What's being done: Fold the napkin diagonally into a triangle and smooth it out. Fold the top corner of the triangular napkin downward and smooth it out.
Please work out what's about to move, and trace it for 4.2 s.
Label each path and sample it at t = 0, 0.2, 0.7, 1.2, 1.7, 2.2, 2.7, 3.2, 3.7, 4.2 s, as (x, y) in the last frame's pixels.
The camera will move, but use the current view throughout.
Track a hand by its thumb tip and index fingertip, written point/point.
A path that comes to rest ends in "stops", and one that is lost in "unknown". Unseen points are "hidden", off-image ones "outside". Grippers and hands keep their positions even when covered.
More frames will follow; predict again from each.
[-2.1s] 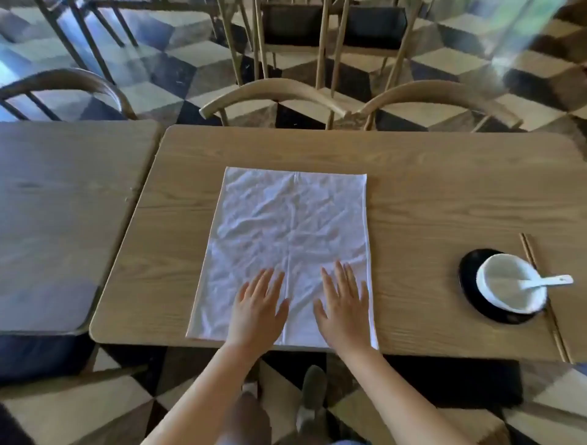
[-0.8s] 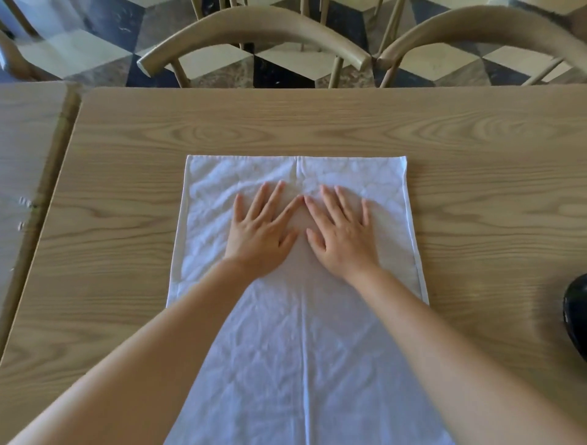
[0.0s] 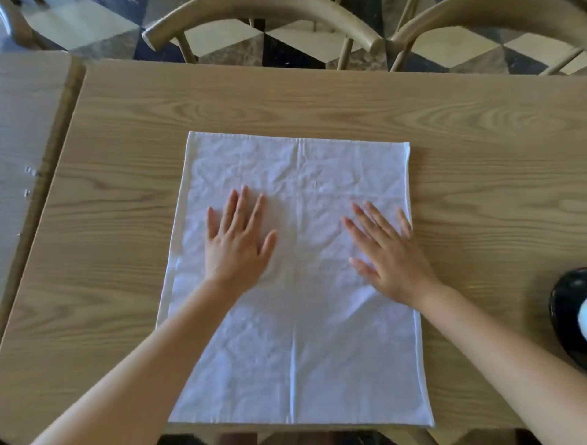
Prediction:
white cloth napkin: (295, 271) (297, 268) (298, 277) (292, 286) (252, 257) (232, 234) (238, 229) (239, 214) (248, 217) (261, 217)
left hand: (274, 232)/(262, 195) (331, 312)/(322, 268) (367, 408)/(354, 351) (334, 403)/(335, 357) (209, 372)/(209, 359) (164, 379)/(161, 375) (169, 383)/(158, 389) (168, 338)/(140, 299) (222, 320)/(213, 281) (284, 211)/(281, 176)
right hand: (349, 255)/(345, 214) (359, 357)/(345, 308) (422, 423)/(393, 386) (405, 329)/(391, 325) (264, 187)/(262, 186) (196, 154)/(201, 157) (199, 165)/(204, 167) (193, 198)/(189, 163) (263, 266)/(263, 227) (286, 213)/(297, 181)

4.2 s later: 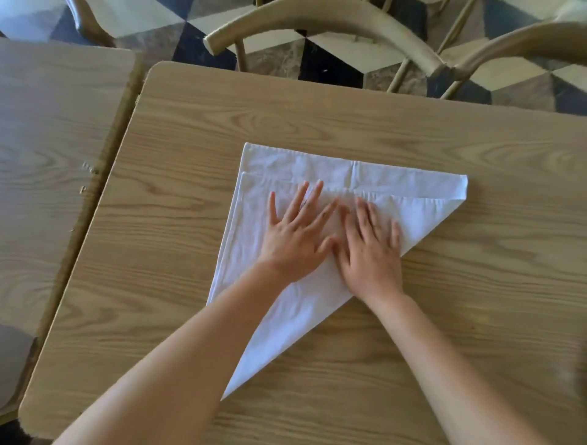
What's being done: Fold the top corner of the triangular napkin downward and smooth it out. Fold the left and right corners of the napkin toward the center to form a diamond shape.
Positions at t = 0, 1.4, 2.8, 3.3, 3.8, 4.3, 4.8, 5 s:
white cloth napkin: (307, 239) (299, 241) (307, 257) (313, 251) (306, 333) (287, 341) (308, 360) (308, 356)
left hand: (332, 235)/(331, 198) (287, 165)/(283, 146) (325, 209)/(325, 176) (325, 174)/(274, 152) (375, 273)/(342, 208) (386, 321)/(360, 263) (393, 333)/(364, 270) (390, 329)/(364, 271)
right hand: (334, 238)/(347, 205) (420, 178)/(419, 171) (414, 206)/(421, 176) (443, 224)/(459, 196) (464, 380)/(496, 354) (471, 433)/(483, 415) outside outside

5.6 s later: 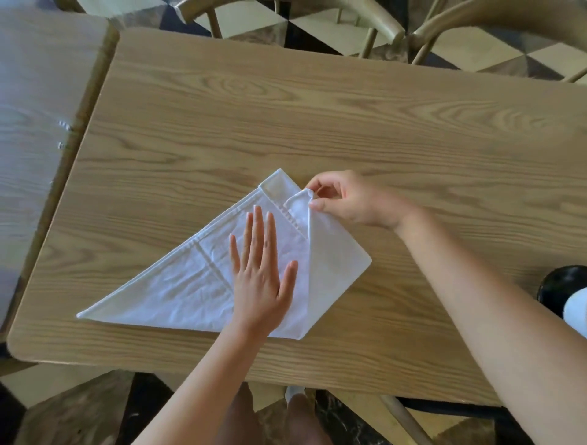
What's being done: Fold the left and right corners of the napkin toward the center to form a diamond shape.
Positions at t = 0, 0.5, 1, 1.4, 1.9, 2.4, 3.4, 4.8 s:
white cloth napkin: (257, 271) (244, 257) (236, 257) (235, 264) (241, 263) (256, 253) (227, 251) (281, 250)
left hand: (290, 251)/(266, 212) (307, 282)/(297, 244) (313, 300)/(314, 268) (315, 320)/(316, 282) (287, 365)/(287, 319) (149, 303)/(119, 275) (109, 227)/(134, 244) (274, 249)/(264, 218)
right hand: (308, 204)/(304, 204) (276, 180)/(282, 174) (277, 192)/(273, 160) (303, 247)/(292, 215) (299, 254)/(293, 216) (204, 301)/(201, 259) (152, 249)/(146, 249) (271, 199)/(265, 168)

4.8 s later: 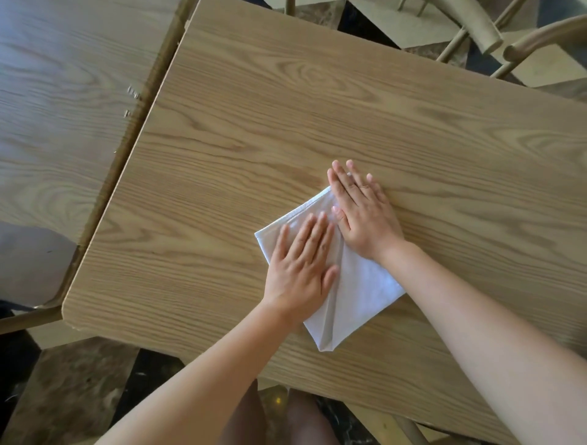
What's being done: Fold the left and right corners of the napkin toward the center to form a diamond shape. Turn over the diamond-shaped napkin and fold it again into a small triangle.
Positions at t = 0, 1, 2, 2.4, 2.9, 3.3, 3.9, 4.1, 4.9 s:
white cloth napkin: (338, 261) (336, 264) (385, 172) (359, 271) (350, 259) (350, 271) (352, 277) (352, 278) (362, 270)
left hand: (333, 260)/(324, 225) (300, 246)/(277, 205) (323, 149)/(324, 141) (280, 300)/(305, 278) (349, 329)/(354, 263) (342, 344)/(353, 275) (322, 327)/(322, 313) (305, 303)/(317, 308) (333, 261)/(331, 253)
right hand: (336, 206)/(333, 172) (341, 203)/(350, 161) (448, 156)/(444, 148) (400, 326)/(397, 295) (354, 292)/(361, 250) (350, 305)/(361, 262) (366, 323)/(363, 322) (380, 315)/(367, 317) (394, 281)/(395, 280)

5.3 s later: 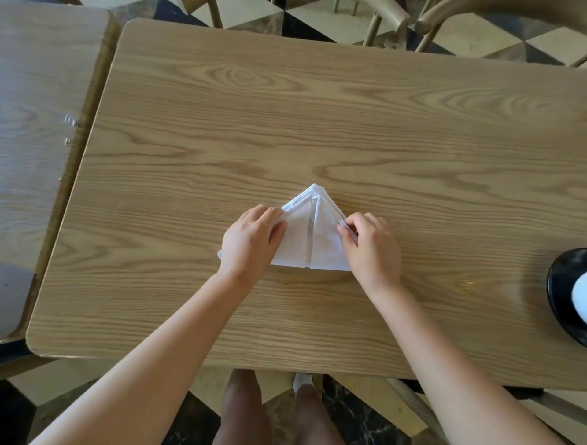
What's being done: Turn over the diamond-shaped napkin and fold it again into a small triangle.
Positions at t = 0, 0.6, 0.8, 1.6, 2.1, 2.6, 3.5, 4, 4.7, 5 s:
white cloth napkin: (311, 235) (310, 234) (309, 237) (316, 239) (314, 239) (320, 228) (275, 235) (278, 232) (283, 235) (284, 232)
left hand: (279, 221)/(279, 217) (294, 231)/(303, 197) (301, 238)/(309, 208) (317, 244)/(319, 202) (339, 240)/(335, 202) (296, 222)/(301, 184) (300, 194)/(301, 191) (279, 182)/(286, 164) (276, 246)/(275, 217) (275, 247)/(273, 219)
right hand: (342, 225)/(348, 232) (332, 228)/(338, 196) (319, 238)/(324, 208) (363, 249)/(382, 223) (366, 263)/(376, 258) (359, 237)/(368, 230) (264, 247)/(270, 226) (266, 237)/(278, 211) (288, 212)/(292, 183) (292, 220)/(300, 188)

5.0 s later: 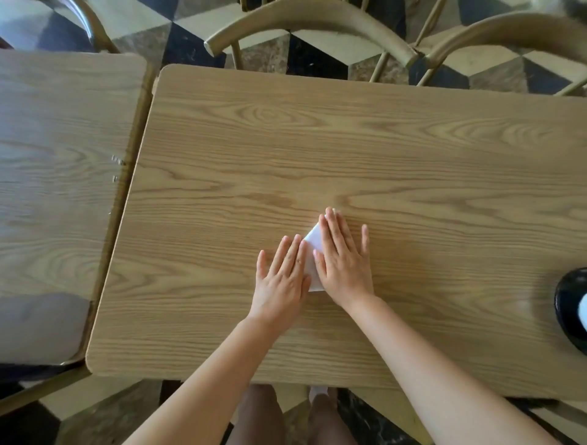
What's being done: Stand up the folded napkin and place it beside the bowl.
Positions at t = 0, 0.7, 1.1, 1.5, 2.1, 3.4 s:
white cloth napkin: (312, 259) (342, 282) (466, 326) outside outside outside
left hand: (305, 274)/(300, 246) (341, 293)/(337, 277) (467, 372)/(459, 314) outside outside outside
right hand: (319, 248)/(324, 218) (360, 289)/(357, 270) (498, 324)/(496, 319) outside outside outside

